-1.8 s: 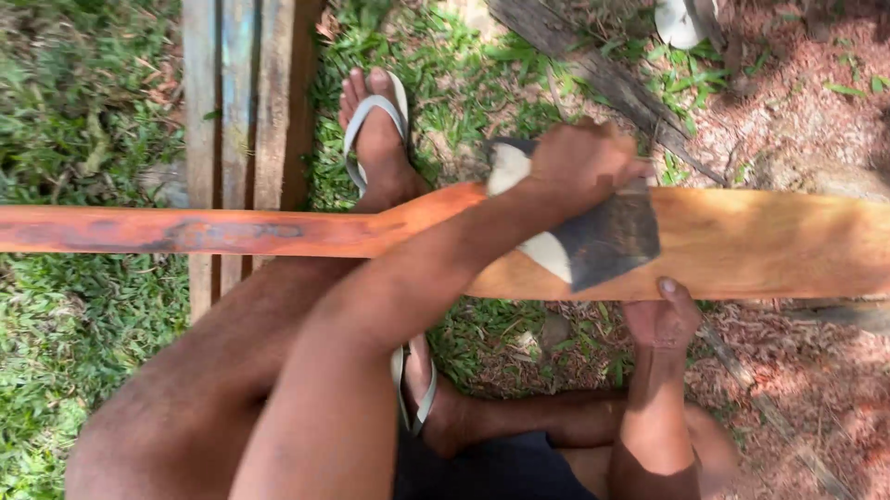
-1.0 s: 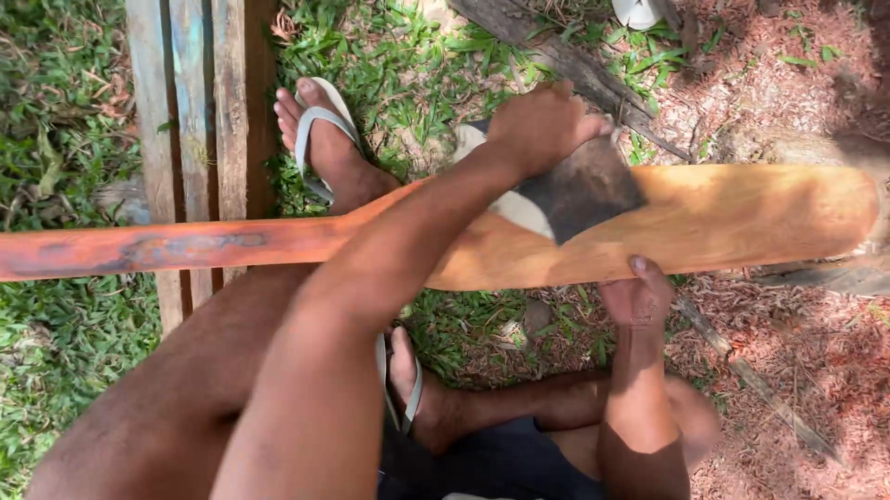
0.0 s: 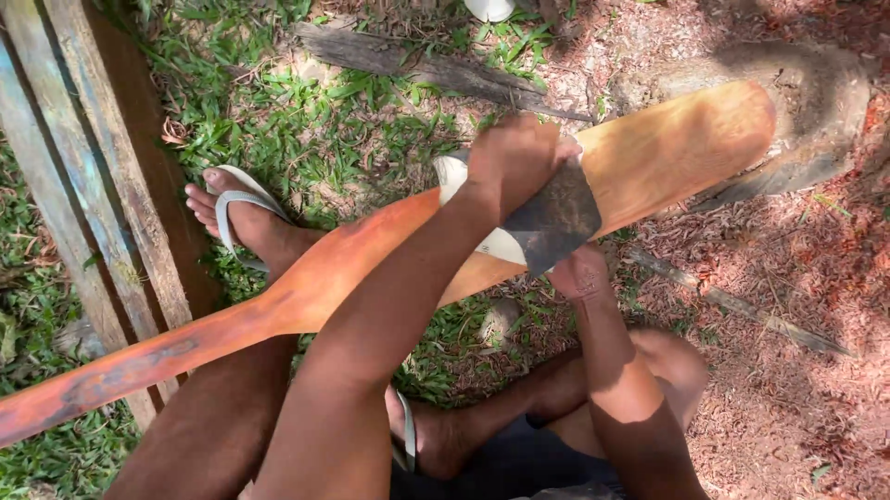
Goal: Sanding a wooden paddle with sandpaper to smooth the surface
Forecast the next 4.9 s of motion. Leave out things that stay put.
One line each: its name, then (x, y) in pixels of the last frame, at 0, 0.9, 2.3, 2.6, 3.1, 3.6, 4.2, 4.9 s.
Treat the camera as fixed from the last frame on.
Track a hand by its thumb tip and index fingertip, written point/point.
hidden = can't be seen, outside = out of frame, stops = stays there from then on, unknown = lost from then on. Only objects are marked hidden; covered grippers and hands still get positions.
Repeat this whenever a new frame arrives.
wooden paddle: (334, 271) (367, 278) (417, 253) (339, 267) (419, 245) (349, 280) (436, 233) (388, 279)
dark sandpaper with cream backing: (545, 215) (593, 178) (374, 330) (518, 245) (378, 309) (582, 202) (409, 332) (309, 359)
left hand: (570, 151)/(537, 149) (606, 101)/(568, 106) (394, 263)/(347, 257) (547, 177)/(510, 171) (408, 238)/(372, 228) (605, 141)/(586, 143) (442, 262)/(405, 251) (334, 288)/(289, 265)
right hand: (565, 239)/(564, 197) (577, 249)/(567, 218) (560, 256)/(564, 235) (567, 259)/(562, 215) (568, 250)/(565, 214) (586, 259)/(573, 230) (576, 253)/(571, 206) (647, 217)/(617, 192)

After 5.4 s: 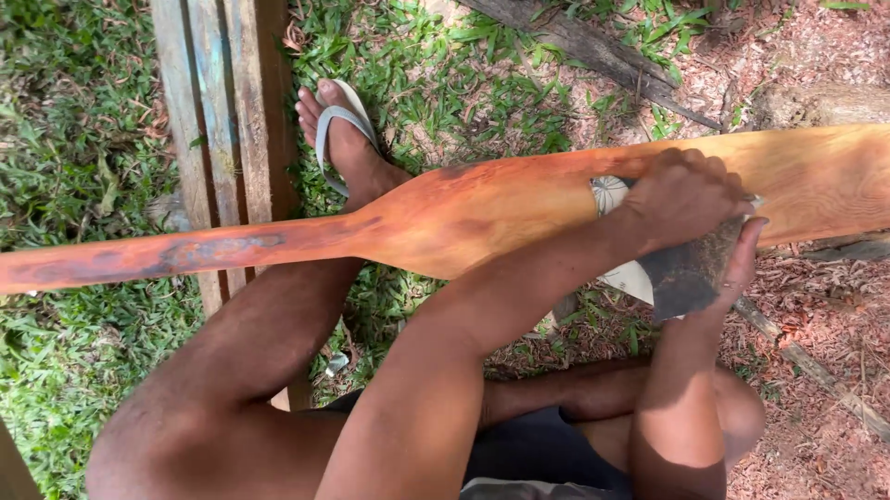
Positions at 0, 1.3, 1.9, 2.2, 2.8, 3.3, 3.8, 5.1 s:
wooden paddle: (424, 225) (437, 222) (536, 210) (423, 229) (504, 203) (385, 194) (427, 212) (399, 192)
dark sandpaper with cream backing: (684, 264) (329, 278) (435, 234) (279, 281) (407, 233) (532, 229) (318, 267) (620, 211)
left hand: (725, 194)/(710, 192) (379, 212)/(358, 183) (468, 172)/(443, 163) (315, 206)/(290, 196) (438, 169)/(414, 162) (576, 185)/(555, 160) (354, 196)/(342, 170) (682, 158)/(627, 147)
right hand: (761, 223)/(730, 196) (729, 226)/(722, 191) (726, 218)/(721, 185) (721, 221)/(718, 185) (717, 210)/(719, 177) (717, 210)/(720, 178) (722, 221)/(729, 185) (736, 216)/(741, 179)

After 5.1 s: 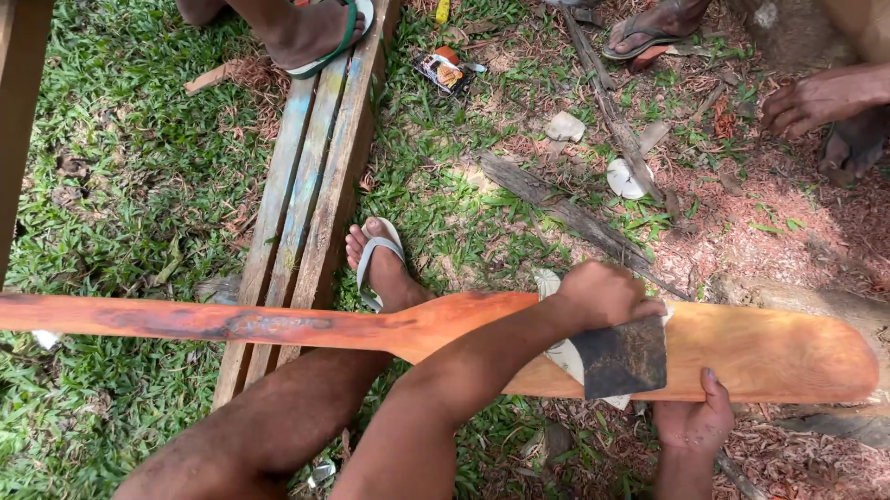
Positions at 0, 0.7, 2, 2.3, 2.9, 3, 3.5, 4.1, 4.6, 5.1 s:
wooden paddle: (438, 322) (438, 376) (439, 326) (527, 356) (452, 330) (421, 338) (442, 331) (513, 364) (453, 371) (539, 367)
dark sandpaper with cream backing: (616, 353) (518, 344) (599, 356) (472, 380) (625, 373) (557, 378) (624, 372) (459, 371) (711, 378) (491, 361)
left hand: (656, 316)/(618, 308) (562, 302)/(524, 297) (632, 311)/(597, 304) (508, 327)/(492, 300) (657, 331)/(628, 324) (593, 331)/(568, 319) (657, 326)/(622, 318) (497, 318)/(464, 313) (745, 333)/(709, 329) (528, 313)/(492, 302)
right hand: (706, 376)/(706, 350) (703, 389)/(703, 366) (721, 388)/(726, 352) (724, 391)/(728, 359) (728, 391)/(725, 360) (731, 391)/(729, 361) (729, 398)/(728, 359) (723, 394)/(723, 368) (752, 410)/(729, 382) (756, 388)/(730, 367)

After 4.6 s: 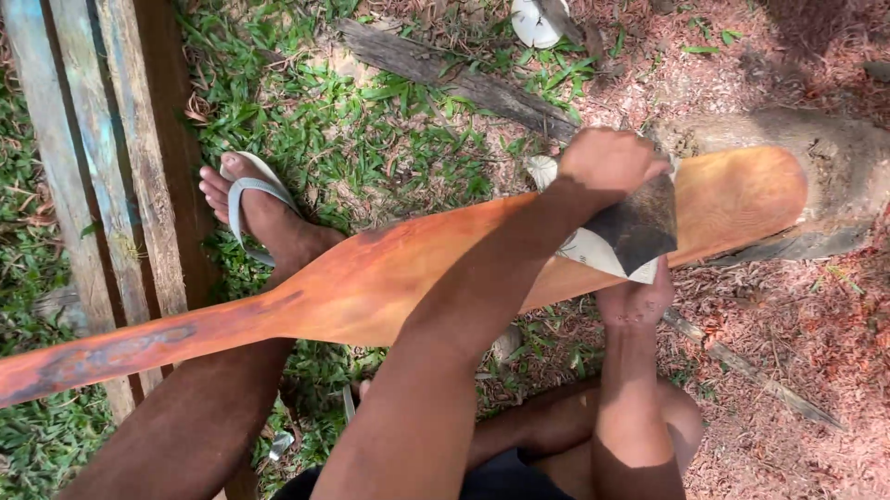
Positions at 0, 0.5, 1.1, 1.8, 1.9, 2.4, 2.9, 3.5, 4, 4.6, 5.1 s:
wooden paddle: (362, 285) (449, 259) (361, 268) (386, 307) (325, 264) (481, 249) (500, 266) (475, 259) (492, 285) (474, 304) (466, 313)
dark sandpaper with cream backing: (626, 222) (378, 288) (613, 218) (506, 241) (557, 223) (401, 294) (406, 352) (432, 352) (429, 372) (420, 392) (433, 399)
left hand: (661, 165)/(624, 168) (410, 217)/(363, 214) (650, 160)/(606, 161) (541, 176)/(498, 171) (601, 157)/(557, 161) (433, 223)/(389, 217) (459, 290)/(413, 282) (477, 299)/(430, 273) (466, 323)/(435, 289) (451, 344)/(437, 304) (459, 355)/(438, 327)
right hand: (665, 244)/(644, 219) (670, 225)/(645, 205) (675, 235)/(651, 212) (659, 230)/(651, 204) (655, 235)/(647, 208) (651, 239)/(642, 206) (668, 244)/(656, 218) (687, 235)/(650, 215) (662, 256)/(637, 235) (660, 267)/(628, 227) (641, 261)/(604, 222)

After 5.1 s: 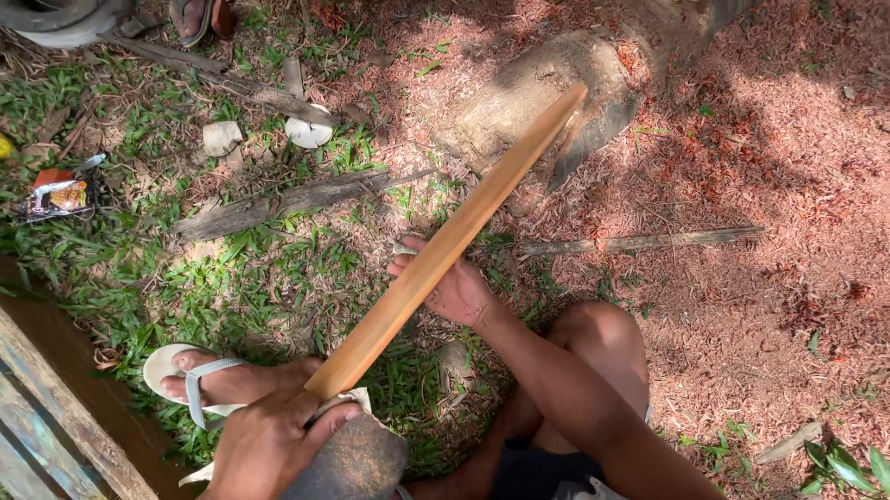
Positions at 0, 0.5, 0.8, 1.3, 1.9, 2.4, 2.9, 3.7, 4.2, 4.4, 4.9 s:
wooden paddle: (341, 372) (343, 358) (354, 348) (359, 334) (361, 329) (356, 320) (343, 306) (366, 258) (279, 397) (263, 411) (259, 389)
dark sandpaper with cream backing: (352, 458) (357, 453) (351, 448) (321, 417) (335, 400) (321, 400) (337, 408) (337, 338) (320, 308) (287, 350) (331, 287)
left hand: (347, 407)/(327, 398) (355, 404)/(328, 404) (342, 386)/(330, 391) (318, 359)/(320, 362) (315, 353)/(317, 365) (312, 341)/(315, 371) (330, 347)/(303, 365) (305, 284)/(312, 310) (281, 310)/(288, 313) (248, 328)/(260, 329) (231, 333)/(247, 339)
right hand: (447, 245)/(409, 237) (448, 247)/(411, 227) (448, 244)/(414, 228) (452, 235)/(418, 230) (456, 227)/(423, 223) (445, 223)/(417, 215) (443, 229)/(428, 227) (508, 227)/(497, 221) (339, 445)/(290, 350) outside/(284, 399) (391, 345)/(321, 325)

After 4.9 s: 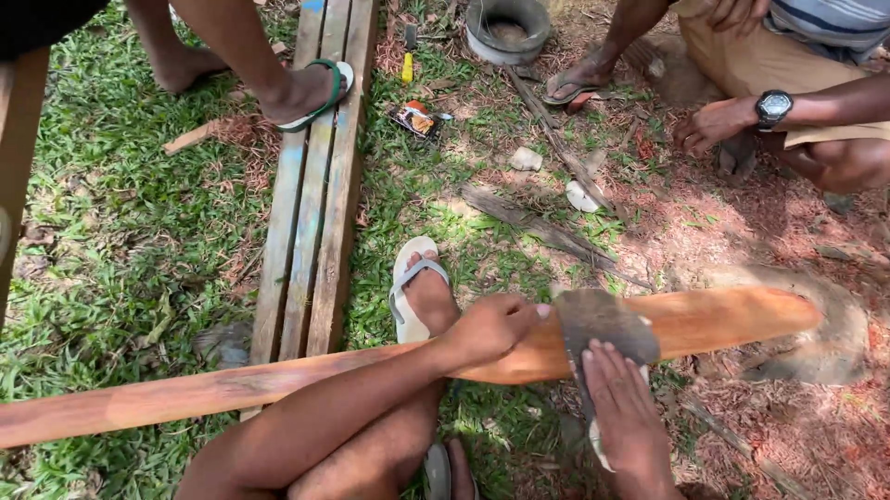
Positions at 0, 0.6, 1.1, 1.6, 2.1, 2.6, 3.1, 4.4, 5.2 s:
wooden paddle: (515, 364) (493, 348) (498, 343) (505, 352) (481, 342) (479, 344) (474, 343) (465, 366) (537, 349)
dark sandpaper with cream backing: (605, 340) (648, 366) (584, 362) (674, 349) (542, 361) (676, 346) (619, 337) (565, 354) (696, 378)
left hand: (539, 317)/(530, 328) (452, 383)/(486, 315) (452, 375)/(488, 313) (447, 379)/(479, 317) (451, 379)/(479, 309) (474, 338)/(465, 300) (455, 309)/(440, 328) (505, 319)/(514, 314) (522, 355)/(510, 341)
right hand: (601, 413)/(594, 358) (583, 402)/(602, 359) (516, 393)/(534, 352) (601, 359)/(627, 324) (485, 410)/(503, 362) (612, 340)/(636, 318) (570, 364)/(579, 331) (628, 401)/(610, 359) (727, 415)/(704, 418)

